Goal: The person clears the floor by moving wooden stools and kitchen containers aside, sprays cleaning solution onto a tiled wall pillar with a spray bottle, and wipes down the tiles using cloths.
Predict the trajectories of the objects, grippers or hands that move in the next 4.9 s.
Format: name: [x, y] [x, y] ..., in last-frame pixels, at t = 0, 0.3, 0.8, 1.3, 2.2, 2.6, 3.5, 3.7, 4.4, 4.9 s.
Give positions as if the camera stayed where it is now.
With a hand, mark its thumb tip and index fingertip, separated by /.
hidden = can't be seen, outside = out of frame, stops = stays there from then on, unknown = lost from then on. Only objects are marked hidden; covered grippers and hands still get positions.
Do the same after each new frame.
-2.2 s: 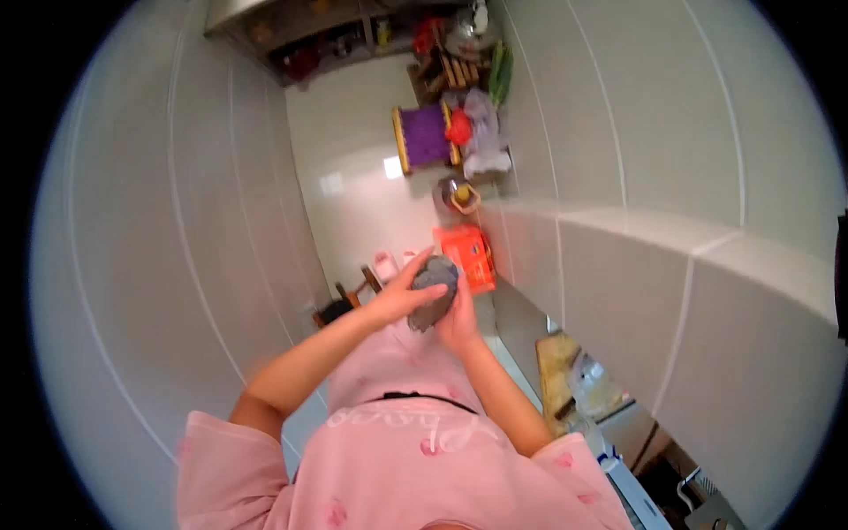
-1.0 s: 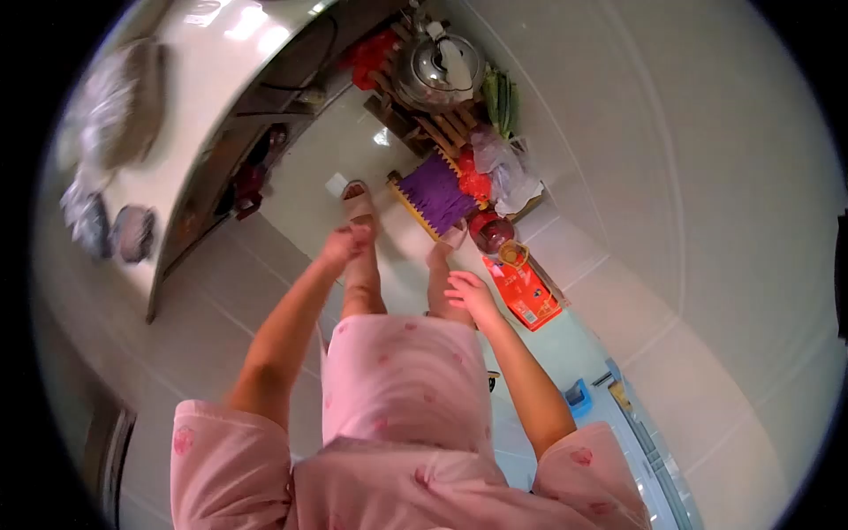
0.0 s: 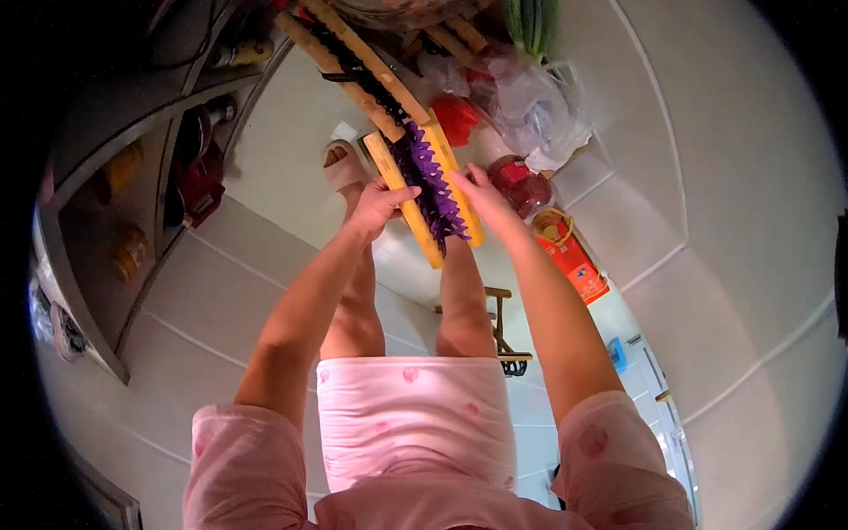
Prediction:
yellow folding stool with purple seat: [424, 185] [405, 182] [394, 194] [399, 187] [402, 181] [399, 182] [393, 183] [392, 184] [371, 159] [368, 88]
wooden folding stool with black seat: [351, 66] [351, 66] [351, 66] [351, 66] [351, 66] [351, 66] [351, 66] [351, 66] [400, 46] [412, 33]
red plastic bag: [453, 118] [453, 118] [448, 122] [534, 120] [527, 107] [541, 121] [554, 131] stops
translucent white plastic bag: [533, 113] [533, 113] [533, 113] [533, 113] [537, 118] [544, 132] [552, 123] stops
left hand: [417, 189]/[413, 183] [417, 183]/[403, 172] [404, 188]/[378, 184] [401, 185]/[372, 173] [407, 177]/[377, 168] [407, 185]/[377, 174] [389, 176]/[367, 170] [389, 180]/[368, 172] [375, 139]/[348, 148] [376, 64]/[339, 82]
right hand: [450, 179]/[464, 169] [402, 217]/[428, 189] [432, 139]/[437, 139] [529, 145]/[565, 138] [531, 140]/[544, 121] [535, 135]/[540, 132] [481, 143]/[481, 119] [477, 111]/[484, 106] [439, 103]/[450, 72] [441, 76]/[469, 47]

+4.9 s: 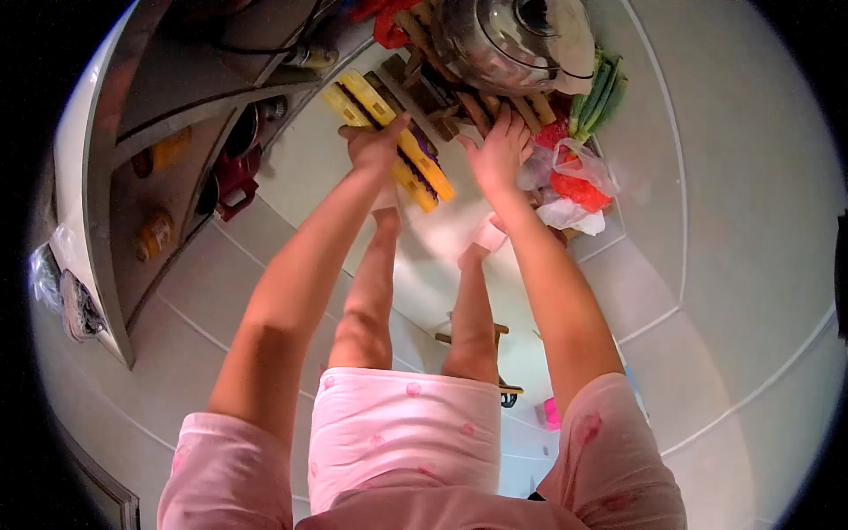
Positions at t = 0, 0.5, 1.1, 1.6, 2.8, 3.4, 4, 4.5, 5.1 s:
yellow folding stool with purple seat: [391, 139] [418, 109] [425, 104] [441, 107] [455, 239] [647, 343] [733, 213] outside outside
wooden folding stool with black seat: [444, 86] [494, 112] stops
steel kettle: [506, 37] [506, 37] [506, 37] [506, 37] [506, 37] [510, 37] [430, 93] [443, 96] [473, 30]
left hand: [402, 116]/[360, 127] [413, 108]/[396, 103] [407, 154]/[407, 152] [436, 124]/[431, 124] [500, 271]/[439, 232] [585, 9]/[538, 13] [444, 64]/[400, 77] [447, 46]/[418, 65] outside
right hand: [470, 138]/[503, 108] [484, 191]/[512, 159] [493, 264]/[516, 238] [510, 296]/[533, 274] [473, 333]/[520, 291] [603, 406]/[648, 384] [710, 338]/[759, 300] [653, 31]/outside [679, 26]/outside

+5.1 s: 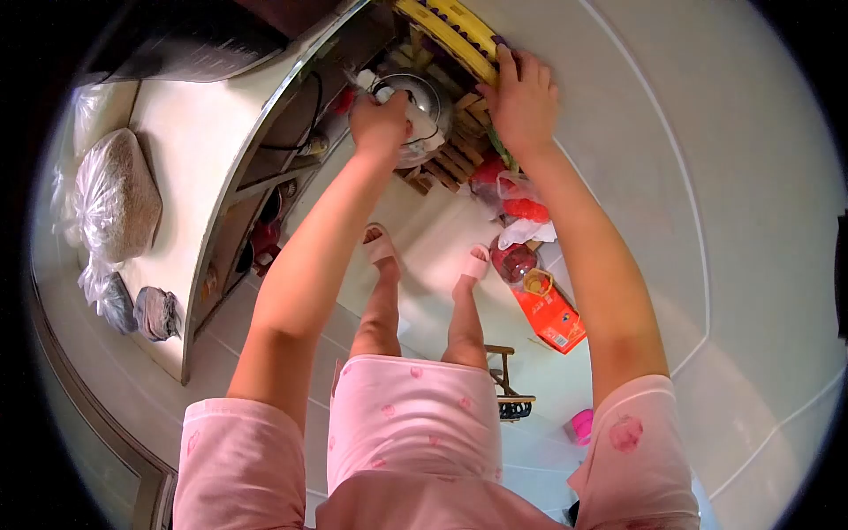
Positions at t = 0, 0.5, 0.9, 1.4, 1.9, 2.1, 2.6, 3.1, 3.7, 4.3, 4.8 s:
yellow folding stool with purple seat: [450, 40] [453, 47] [459, 53] [464, 54] [459, 59] [458, 61] [456, 62] [578, 142] stops
steel kettle: [408, 117] [392, 135] [400, 128] [394, 125] [394, 125] [393, 126] [382, 144] [377, 202] [417, 287] [444, 304] [442, 299]
left hand: [403, 95]/[394, 106] [384, 120]/[374, 129] [399, 112]/[387, 122] [387, 114]/[376, 124] [395, 102]/[382, 113] [389, 107]/[378, 118] [372, 133]/[362, 138] [373, 220]/[365, 219] [434, 320]/[429, 317] [466, 334]/[459, 330] [459, 333]/[453, 330]
right hand: [487, 85]/[503, 47] [484, 93]/[502, 52] [486, 106]/[528, 69] [485, 95]/[521, 65] [496, 118]/[527, 82] [494, 119]/[526, 84] [494, 115]/[525, 80] [485, 328]/[506, 303] [559, 332]/[580, 326] [537, 332]/[569, 323] [576, 341]/[580, 328]

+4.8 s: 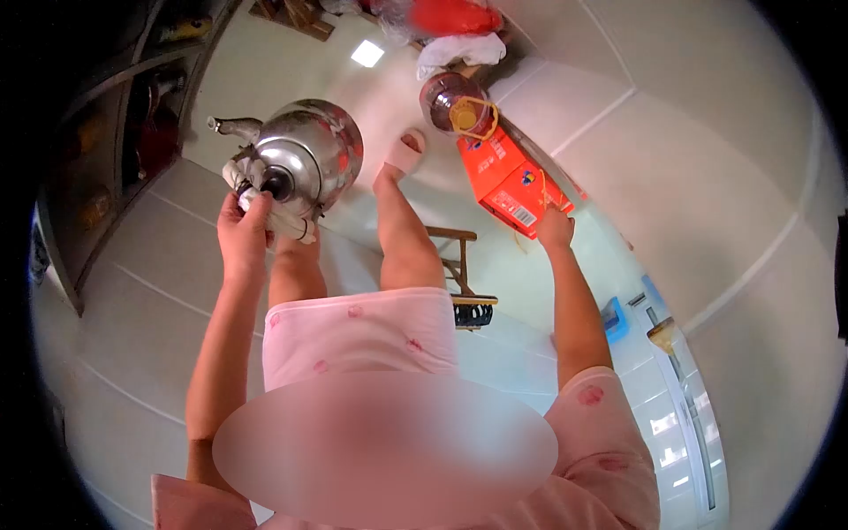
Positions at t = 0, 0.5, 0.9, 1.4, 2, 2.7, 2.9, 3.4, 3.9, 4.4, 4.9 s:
steel kettle: [305, 158] [296, 157] [300, 158] [294, 160] [274, 161] [259, 155] [251, 148] [250, 111] outside outside outside
orange cardboard box: [514, 179] [511, 179] [512, 170] [508, 186] [470, 208] [340, 60] [327, 48] [304, 54] [338, 29] stops
left hand: [265, 191]/[261, 188] [267, 189]/[262, 187] [265, 194]/[261, 194] [263, 197]/[258, 193] [254, 203]/[250, 201] [257, 197]/[254, 194] [257, 198]/[254, 192] [242, 164]/[240, 162] outside outside outside
right hand: [544, 222]/[550, 203] [486, 212]/[518, 203] [529, 220]/[528, 213] [523, 227]/[526, 231] [483, 250]/[492, 256] [355, 76]/[368, 80] [333, 61]/[348, 61] [321, 62]/[319, 47] [464, 111]/[467, 107] [494, 101]/[494, 100] outside

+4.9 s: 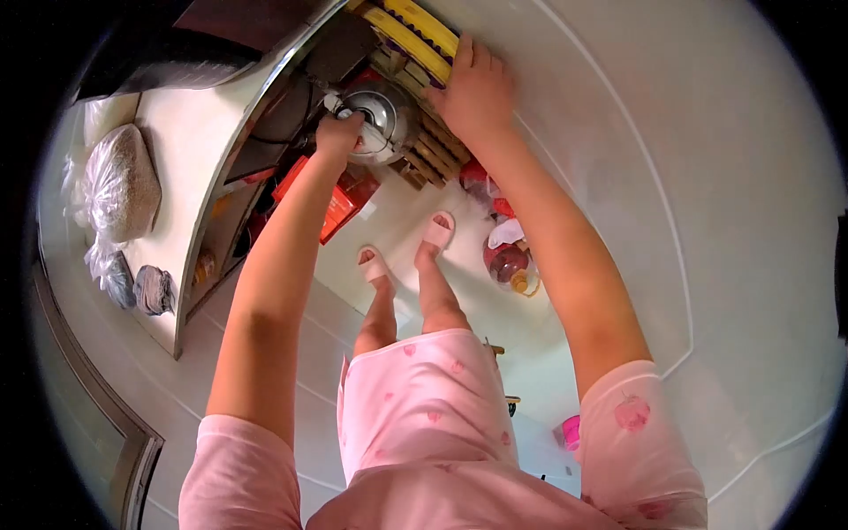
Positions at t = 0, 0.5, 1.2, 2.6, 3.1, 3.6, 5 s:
yellow folding stool with purple seat: [415, 37] [434, 49] [422, 49] [429, 32] stops
steel kettle: [375, 121] [375, 106] stops
left hand: [363, 116]/[351, 125] [361, 98]/[354, 112] [338, 87]/[341, 107] [512, 409]/[504, 399] unknown
right hand: [434, 88]/[470, 41] [448, 98]/[483, 67] [429, 93]/[468, 43] [503, 422]/[511, 413] unknown

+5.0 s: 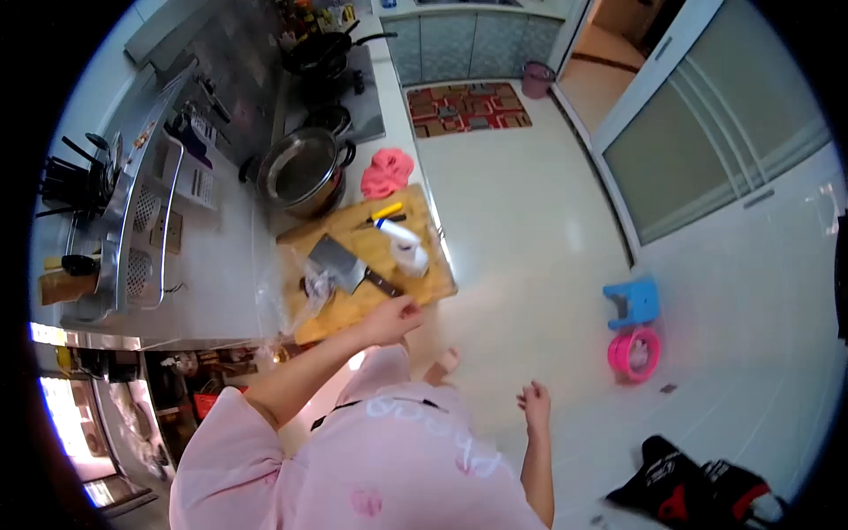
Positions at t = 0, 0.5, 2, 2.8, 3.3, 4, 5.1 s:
oil jug with yellow handle: [274, 355] [274, 355] [274, 355] [274, 355] [274, 355] [276, 366] [234, 384]
left hand: [420, 323]/[413, 308] [430, 282]/[395, 272] [481, 449]/[476, 449] [403, 481]/[402, 481] [331, 488]/[333, 487] [313, 475]/[318, 473] [260, 466]/[262, 468]
right hand: [525, 386]/[529, 380] [543, 299]/[544, 292] [446, 273]/[434, 233] [342, 390]/[338, 381] [298, 391]/[293, 378] [287, 359]/[288, 354] [251, 391]/[248, 384]

